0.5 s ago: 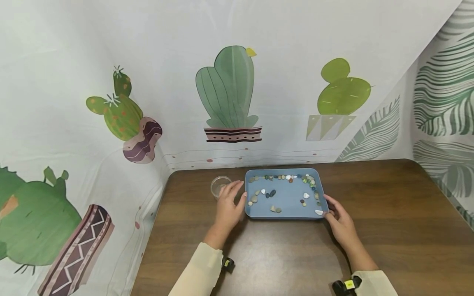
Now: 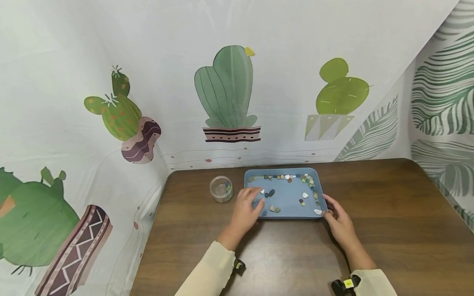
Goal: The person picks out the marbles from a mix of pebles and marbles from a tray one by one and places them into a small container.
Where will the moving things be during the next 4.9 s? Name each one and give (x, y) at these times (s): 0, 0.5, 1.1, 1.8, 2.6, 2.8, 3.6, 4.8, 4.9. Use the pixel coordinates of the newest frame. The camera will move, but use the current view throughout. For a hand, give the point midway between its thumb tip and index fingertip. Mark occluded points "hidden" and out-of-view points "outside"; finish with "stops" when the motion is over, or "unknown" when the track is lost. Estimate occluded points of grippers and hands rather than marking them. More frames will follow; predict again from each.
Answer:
teal glass marble: (313, 188) (313, 188) (313, 188) hidden hidden hidden (311, 189) (302, 194) (297, 194)
left hand: (266, 194) (285, 197) (304, 195) (318, 193) (318, 196) (317, 195) (316, 196) (304, 195) (299, 195)

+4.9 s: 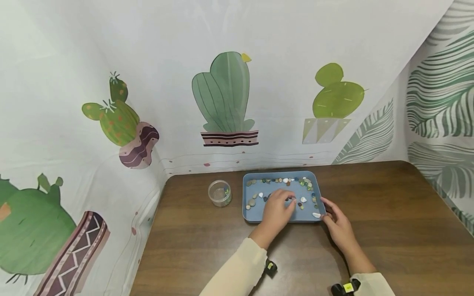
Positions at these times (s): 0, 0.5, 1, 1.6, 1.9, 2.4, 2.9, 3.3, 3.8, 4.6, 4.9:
teal glass marble: (295, 197) (262, 197) (230, 191) (216, 192) hidden hidden hidden hidden hidden hidden hidden
left hand: (297, 198) (264, 196) (232, 191) (217, 193) (215, 194) (212, 189) (213, 188) (221, 187) (242, 187) (280, 196) (294, 198)

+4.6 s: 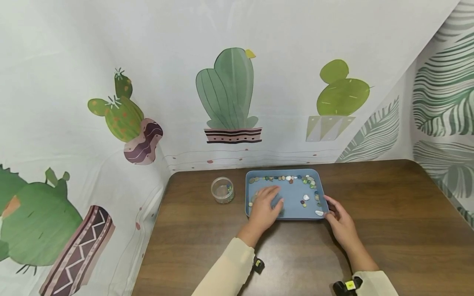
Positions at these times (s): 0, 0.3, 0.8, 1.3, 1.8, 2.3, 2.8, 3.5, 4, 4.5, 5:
blue-green glass marble: (316, 193) (316, 193) (316, 193) hidden hidden hidden (315, 193) (313, 192) (305, 195) (284, 194) (250, 186)
left hand: (283, 194) (297, 195) (309, 195) (319, 194) (322, 194) (319, 195) (317, 197) (317, 193) (308, 195) (286, 195) (252, 187)

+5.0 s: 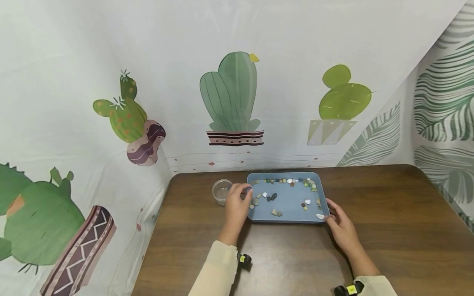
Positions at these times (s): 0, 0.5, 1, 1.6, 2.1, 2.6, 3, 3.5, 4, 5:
blue-green glass marble: (251, 188) (228, 188) (219, 191) hidden hidden hidden hidden hidden hidden hidden
left hand: (253, 189) (229, 188) (220, 191) (217, 188) (219, 187) (237, 187) (260, 192) (287, 194) (303, 194) (317, 191)

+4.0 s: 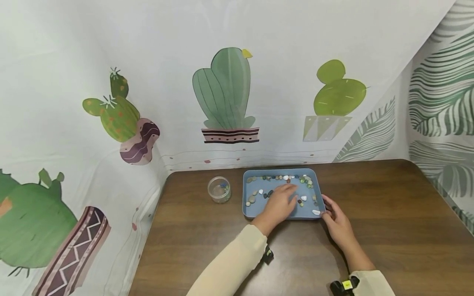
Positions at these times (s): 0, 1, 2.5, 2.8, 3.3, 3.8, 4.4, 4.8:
green glass marble: (305, 182) hidden (306, 186) (304, 184) (282, 181) (246, 180) (218, 185) (218, 186)
left hand: (299, 191) (313, 188) (308, 188) (306, 186) (284, 182) (249, 182) (219, 186) (218, 186)

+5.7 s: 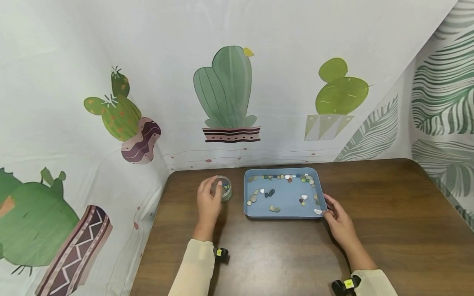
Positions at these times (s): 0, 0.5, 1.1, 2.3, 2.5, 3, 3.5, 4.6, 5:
left hand: (220, 180) (234, 182) (265, 187) (301, 184) (304, 182) (310, 182) (310, 186) (305, 183) (300, 185)

